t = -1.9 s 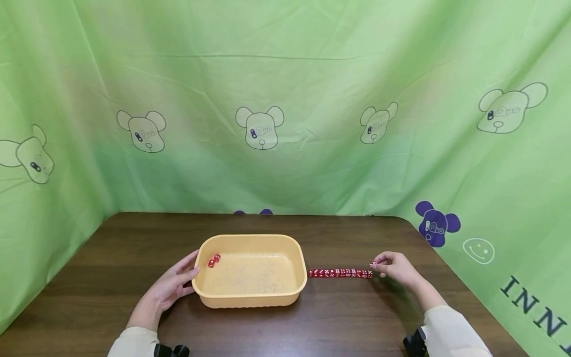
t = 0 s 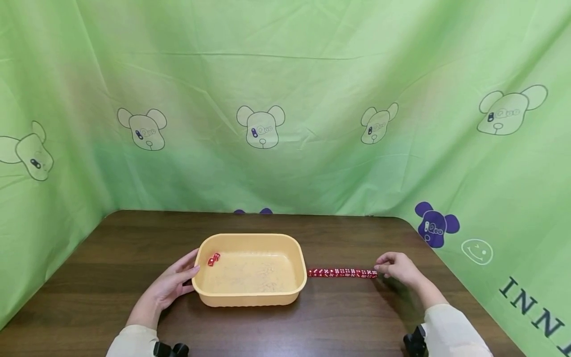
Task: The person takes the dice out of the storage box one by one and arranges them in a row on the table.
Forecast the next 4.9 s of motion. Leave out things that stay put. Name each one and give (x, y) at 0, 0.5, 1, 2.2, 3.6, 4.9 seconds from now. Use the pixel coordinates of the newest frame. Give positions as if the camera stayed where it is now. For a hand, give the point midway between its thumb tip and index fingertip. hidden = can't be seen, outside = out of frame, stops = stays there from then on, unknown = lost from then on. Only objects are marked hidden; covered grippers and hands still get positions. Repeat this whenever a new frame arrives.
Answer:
right hand: (391, 267) (376, 243) (348, 228) (261, 222) (231, 253) (234, 265)

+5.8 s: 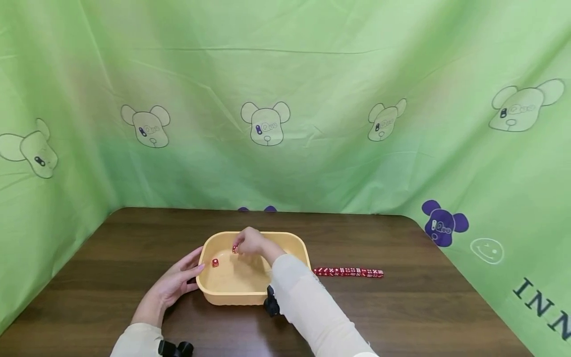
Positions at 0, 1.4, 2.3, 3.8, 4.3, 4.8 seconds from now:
red die: (236, 250) (314, 229) (372, 253) (386, 275) stops
right hand: (252, 251) (329, 231) (388, 255) (403, 277) (404, 276) (398, 250)

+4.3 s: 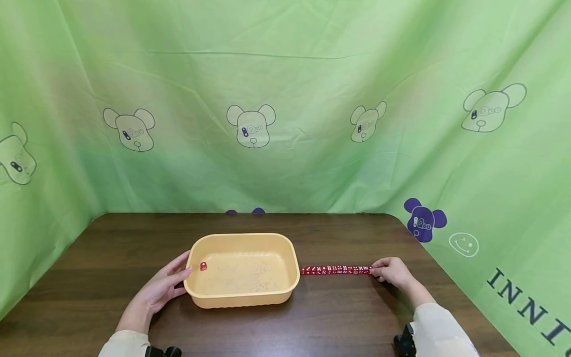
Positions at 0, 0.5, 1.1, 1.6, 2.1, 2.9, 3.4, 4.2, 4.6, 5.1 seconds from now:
right hand: (388, 271) (382, 246) (349, 219) (309, 212) (274, 217) (226, 239) (218, 254) (218, 264) stops

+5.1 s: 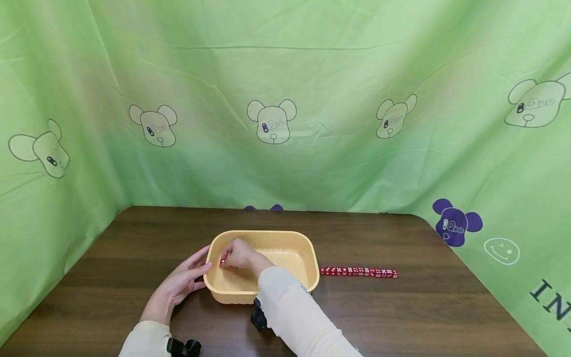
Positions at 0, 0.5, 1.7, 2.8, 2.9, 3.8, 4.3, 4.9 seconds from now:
red die: (223, 262) (225, 258) (266, 223) (355, 230) (362, 232) (403, 266) (401, 273) (400, 274)
right hand: (238, 265) (241, 260) (282, 223) (370, 231) (378, 234) (419, 268) (417, 276) (416, 276)

